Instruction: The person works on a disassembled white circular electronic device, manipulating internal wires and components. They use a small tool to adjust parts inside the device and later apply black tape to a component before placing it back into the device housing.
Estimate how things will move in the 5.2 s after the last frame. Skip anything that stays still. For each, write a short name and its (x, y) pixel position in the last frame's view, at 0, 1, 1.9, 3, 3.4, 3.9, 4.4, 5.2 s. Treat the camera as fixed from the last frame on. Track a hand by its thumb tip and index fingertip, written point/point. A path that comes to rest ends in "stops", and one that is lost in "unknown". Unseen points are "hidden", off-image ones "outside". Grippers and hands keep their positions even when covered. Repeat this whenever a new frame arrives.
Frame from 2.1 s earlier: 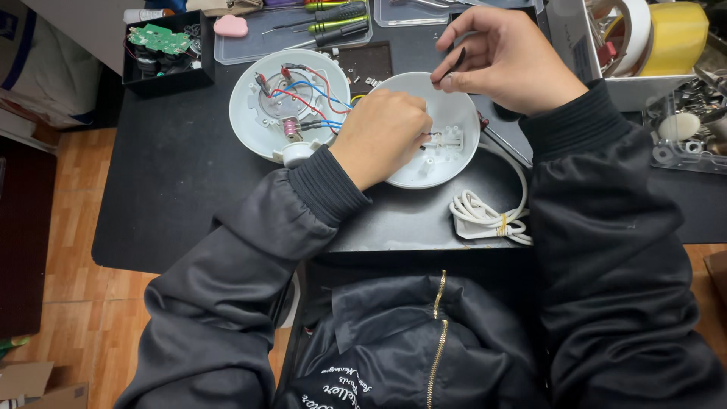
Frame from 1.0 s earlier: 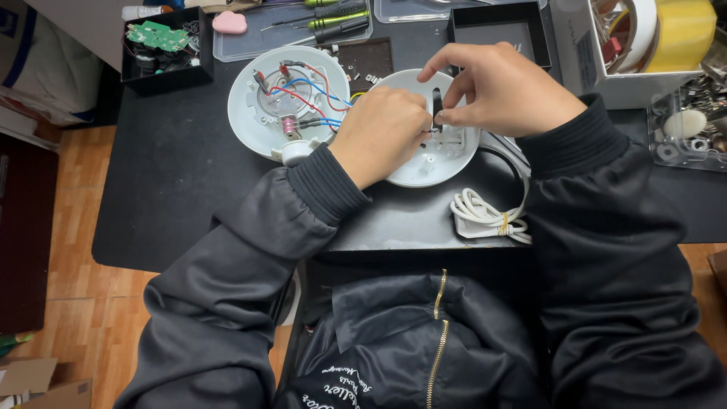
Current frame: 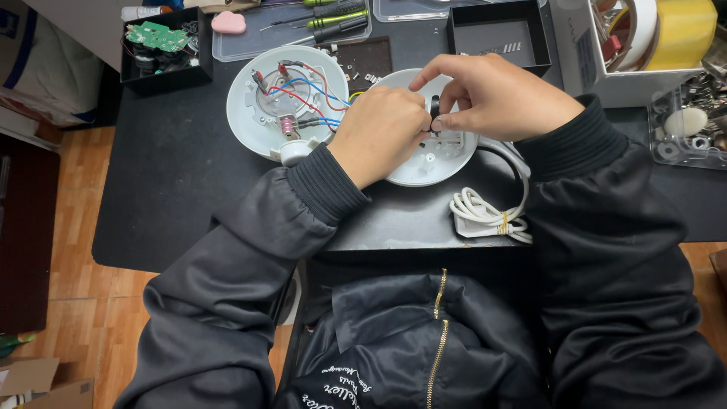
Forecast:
left hand: (427, 135)/(412, 132) (426, 129)/(411, 133) (424, 127)/(409, 132) (427, 126)/(409, 129) (428, 128)/(414, 124) (428, 129)/(412, 120) (427, 118)/(409, 128) (425, 119)/(416, 124)
right hand: (433, 127)/(417, 95) (436, 138)/(414, 87) (458, 127)/(415, 91) (443, 120)/(418, 86) (448, 119)/(423, 90) (445, 120)/(442, 96) (447, 117)/(444, 95) (456, 115)/(441, 95)

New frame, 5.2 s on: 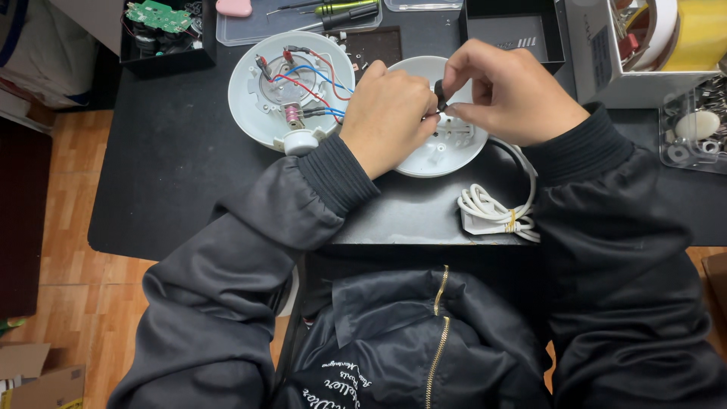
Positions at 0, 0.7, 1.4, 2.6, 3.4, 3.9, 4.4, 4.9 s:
strip of black tape: (441, 95) (443, 102) (444, 110) (444, 112) (443, 111) (441, 110) (441, 108) (442, 101)
right hand: (467, 109)/(453, 88) (469, 109)/(462, 76) (455, 97)/(456, 84) (455, 113)/(448, 111) (457, 110)/(449, 99) (441, 105)/(463, 114) (441, 106)/(460, 118) (449, 113)/(456, 116)

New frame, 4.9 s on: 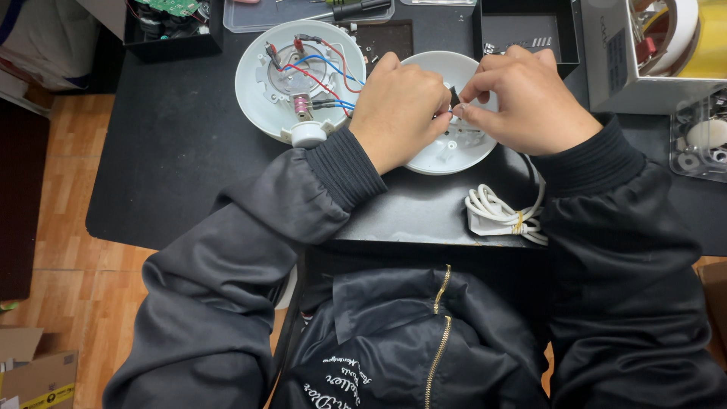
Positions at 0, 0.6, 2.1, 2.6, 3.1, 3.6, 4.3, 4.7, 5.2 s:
strip of black tape: (453, 99) (451, 94) (460, 114) (457, 109) stops
right hand: (460, 111)/(466, 115) (460, 107)/(467, 110) (483, 108)/(462, 118) (460, 112)/(461, 109) (460, 108)/(464, 109) (473, 103)/(467, 106) (469, 103)/(466, 104) (474, 95)/(460, 101) (463, 96)/(456, 84)

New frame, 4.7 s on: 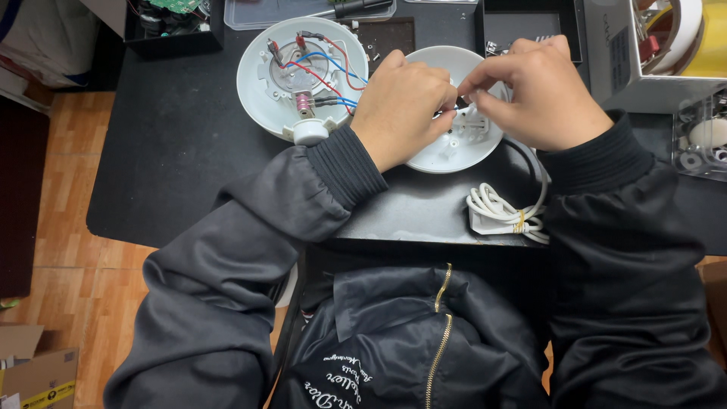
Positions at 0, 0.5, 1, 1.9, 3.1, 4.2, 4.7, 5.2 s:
strip of black tape: (462, 102) (462, 106) (463, 102) (458, 99) (463, 111) (460, 111) (461, 115) (462, 117)
right hand: (476, 94)/(462, 100) (465, 94)/(458, 82) (468, 95)/(465, 70) (464, 100)/(464, 63) (477, 121)/(454, 85) (474, 104)/(463, 83) (473, 103)/(466, 85) (472, 109)/(468, 87)

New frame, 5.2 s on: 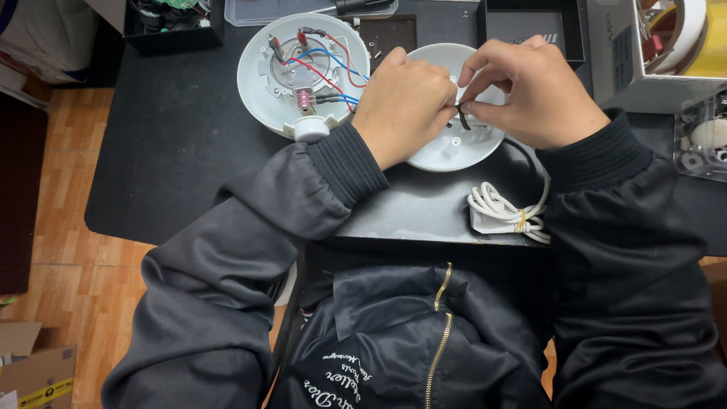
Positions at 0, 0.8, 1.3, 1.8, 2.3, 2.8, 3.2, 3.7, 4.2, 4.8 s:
right hand: (473, 108)/(469, 86) (481, 104)/(491, 90) (469, 94)/(488, 85) (470, 102)/(470, 106) (464, 115)/(468, 111) (469, 109)/(473, 109) (474, 100)/(473, 102) (477, 111)/(467, 110) (478, 103)/(471, 100) (474, 94)/(467, 95)

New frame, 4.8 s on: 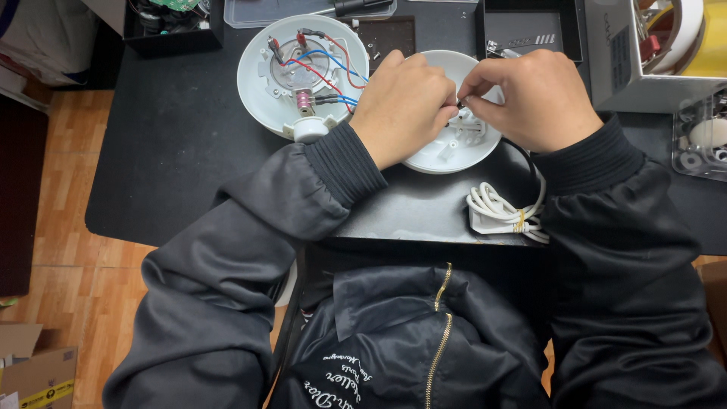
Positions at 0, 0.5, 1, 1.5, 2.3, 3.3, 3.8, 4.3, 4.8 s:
left hand: (455, 109)/(442, 109) (457, 112)/(445, 110) (457, 114)/(443, 115) (457, 115)/(448, 113) (457, 110)/(448, 111) (457, 111)/(459, 110) (457, 109)/(446, 114) (444, 105)/(448, 99) (440, 103)/(446, 95)
right hand: (474, 94)/(466, 95) (464, 93)/(464, 97) (467, 104)/(456, 84) (473, 108)/(467, 95) (463, 93)/(457, 82) (471, 102)/(466, 79) (476, 101)/(475, 74) (480, 100)/(477, 69) (476, 101)/(475, 75)

